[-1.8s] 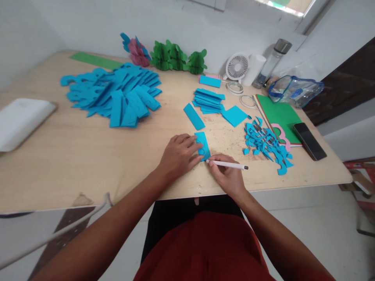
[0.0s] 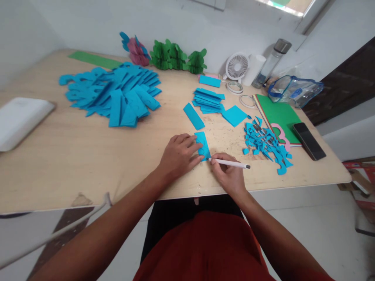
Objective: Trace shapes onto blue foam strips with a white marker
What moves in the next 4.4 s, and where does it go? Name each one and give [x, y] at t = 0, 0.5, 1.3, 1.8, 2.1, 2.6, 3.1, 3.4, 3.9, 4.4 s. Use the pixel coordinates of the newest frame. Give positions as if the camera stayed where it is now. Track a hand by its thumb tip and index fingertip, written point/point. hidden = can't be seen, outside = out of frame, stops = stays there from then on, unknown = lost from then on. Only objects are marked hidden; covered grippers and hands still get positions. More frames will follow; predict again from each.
white marker pen: [229, 163] [230, 162] [231, 162] [231, 162] [230, 161] [230, 161] [231, 161] [227, 164] [219, 170] [218, 170]
right hand: [213, 160]/[210, 162] [214, 160]/[211, 160] [215, 159]/[212, 159] [215, 159]/[212, 158] [216, 158]/[213, 158] [216, 157]/[212, 157] [217, 156]/[213, 151] [216, 157]/[209, 150] [210, 160]/[204, 151] [210, 161]/[204, 150]

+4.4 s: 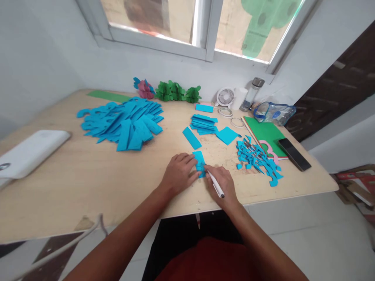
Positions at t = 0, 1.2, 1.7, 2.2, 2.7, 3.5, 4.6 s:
white marker pen: [215, 184] [211, 183] [216, 175] [214, 158] [210, 162] [211, 159] [212, 158]
right hand: [208, 176]/[201, 167] [207, 177]/[201, 168] [209, 171]/[203, 165] [202, 156]/[197, 154] [200, 158]/[195, 156] stops

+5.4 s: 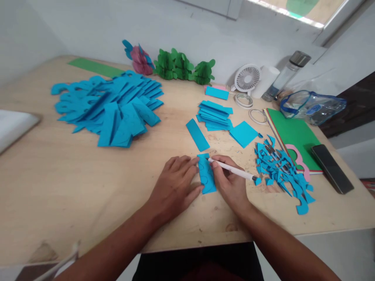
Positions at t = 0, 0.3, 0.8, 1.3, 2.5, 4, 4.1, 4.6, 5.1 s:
white marker pen: [232, 169] [231, 170] [229, 170] [227, 170] [223, 171] [226, 171] stops
right hand: [214, 164]/[210, 160] [214, 164]/[209, 160] [213, 164]/[208, 161] [209, 168]/[206, 167] [206, 168]/[202, 167] [211, 168]/[207, 170] [211, 168]/[208, 170] stops

